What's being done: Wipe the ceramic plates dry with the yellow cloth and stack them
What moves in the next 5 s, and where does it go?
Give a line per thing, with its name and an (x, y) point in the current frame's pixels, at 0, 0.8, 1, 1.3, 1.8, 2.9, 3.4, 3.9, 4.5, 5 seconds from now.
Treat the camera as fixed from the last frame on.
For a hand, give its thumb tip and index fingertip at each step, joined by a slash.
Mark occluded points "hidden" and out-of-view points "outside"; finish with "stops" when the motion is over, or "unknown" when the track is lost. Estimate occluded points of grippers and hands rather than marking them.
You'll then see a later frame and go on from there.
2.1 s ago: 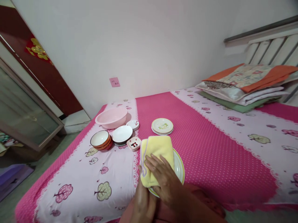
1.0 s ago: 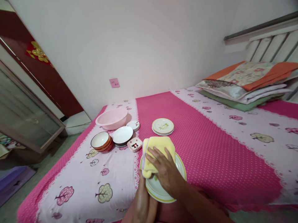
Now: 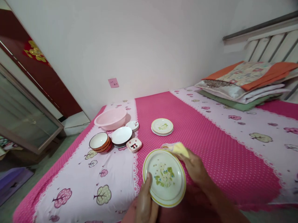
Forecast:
yellow cloth: (178, 150) (166, 140) (163, 159) (163, 161) (166, 159) (168, 156) (166, 155) (166, 159) (166, 165) (169, 175)
yellow-rimmed floral plate: (164, 177) (172, 183) (175, 185) (169, 179) (161, 176) (154, 156) (155, 162) (152, 148) (155, 162) (153, 162)
right hand: (181, 154)/(176, 147) (169, 135)/(168, 135) (165, 164)/(163, 158) (159, 167)/(154, 144) (157, 159)/(155, 151) (166, 151)/(162, 148) (164, 150)/(161, 148) unknown

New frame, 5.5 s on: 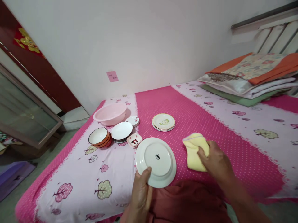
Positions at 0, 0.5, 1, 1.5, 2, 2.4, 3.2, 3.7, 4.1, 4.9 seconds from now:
yellow cloth: (197, 151) (160, 162) (154, 146) (168, 161) (147, 146) (162, 137) (149, 169) (158, 139) (159, 173) (186, 168)
yellow-rimmed floral plate: (156, 162) (156, 163) (161, 170) (156, 160) (153, 158) (151, 157) (152, 160) (153, 162) (144, 154) (164, 160)
left hand: (152, 165)/(146, 157) (153, 174)/(148, 157) (159, 179)/(154, 160) (151, 174)/(147, 157) unknown
right hand: (198, 147)/(200, 143) (168, 181)/(155, 163) (164, 163)/(149, 148) (173, 177)/(162, 158) (155, 163)/(142, 152) (168, 148)/(159, 133) (150, 193)/(140, 180) (162, 152)/(152, 139) (163, 171)/(157, 156) (177, 159)/(176, 151)

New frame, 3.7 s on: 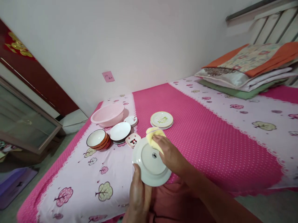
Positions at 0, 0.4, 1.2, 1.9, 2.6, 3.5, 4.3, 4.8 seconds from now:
yellow cloth: (156, 138) (158, 172) (185, 165) (188, 152) (154, 160) (170, 159) (152, 143) (161, 154)
yellow-rimmed floral plate: (152, 161) (143, 154) (163, 158) (156, 165) (167, 171) (155, 161) (161, 169) (153, 161)
left hand: (137, 161)/(144, 153) (147, 159)/(146, 153) (152, 174)/(144, 153) (139, 163)/(151, 158) (146, 165)/(153, 158) (133, 159)/(149, 150) (137, 163)/(148, 153) (132, 160)/(145, 151)
right hand: (161, 150)/(150, 139) (162, 170)/(156, 155) (176, 157)/(175, 148) (187, 148)/(187, 142) (156, 184)/(146, 174) (173, 178)/(160, 168) (158, 160)/(145, 149) (173, 172)/(157, 155)

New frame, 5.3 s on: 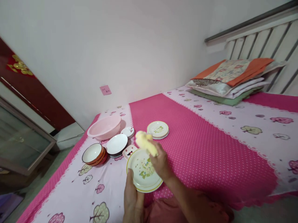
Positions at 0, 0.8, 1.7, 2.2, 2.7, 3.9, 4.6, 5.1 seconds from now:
yellow cloth: (146, 144) (182, 137) (177, 135) (177, 136) (176, 135) hidden (166, 140) (167, 140)
yellow-rimmed floral plate: (145, 169) (149, 139) hidden hidden (158, 129) stops
plain white plate: (117, 144) (117, 144) (117, 144) (117, 144) (117, 144) hidden (117, 142) (139, 136)
left hand: (133, 169)/(135, 163) (139, 133)/(140, 133) unknown
right hand: (153, 155)/(150, 143) (183, 139)/(184, 136) (179, 137)/(179, 135) (179, 137)/(180, 135) (180, 135)/(179, 133) unknown

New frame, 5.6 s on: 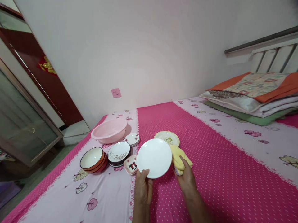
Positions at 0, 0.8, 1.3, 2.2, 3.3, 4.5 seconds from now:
yellow cloth: (179, 158) (184, 137) (149, 160) (152, 150) (146, 156) (155, 149)
plain white plate: (154, 158) (146, 160) (141, 162) (149, 165) (152, 166) (151, 166)
left hand: (149, 167)/(142, 156) (137, 164)/(135, 156) (125, 163)/(133, 153) (132, 163)/(139, 153) (134, 163)/(140, 154) (141, 163)/(144, 156)
right hand: (178, 156)/(178, 153) (179, 141)/(185, 133) (156, 174)/(145, 161) (160, 160)/(149, 149) (149, 164)/(141, 156) (161, 157)/(153, 148)

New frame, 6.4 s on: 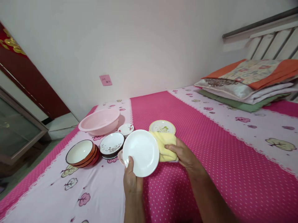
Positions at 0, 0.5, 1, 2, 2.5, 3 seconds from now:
yellow cloth: (165, 146) (164, 142) (173, 134) (163, 133) (147, 141) (157, 144)
plain white plate: (141, 153) (142, 150) (158, 144) (143, 150) (149, 157) (140, 151)
right hand: (164, 145)/(160, 137) (156, 144)/(157, 137) (169, 140)/(171, 132) (165, 144)/(161, 127) (152, 156)/(140, 140) (158, 148)/(154, 134)

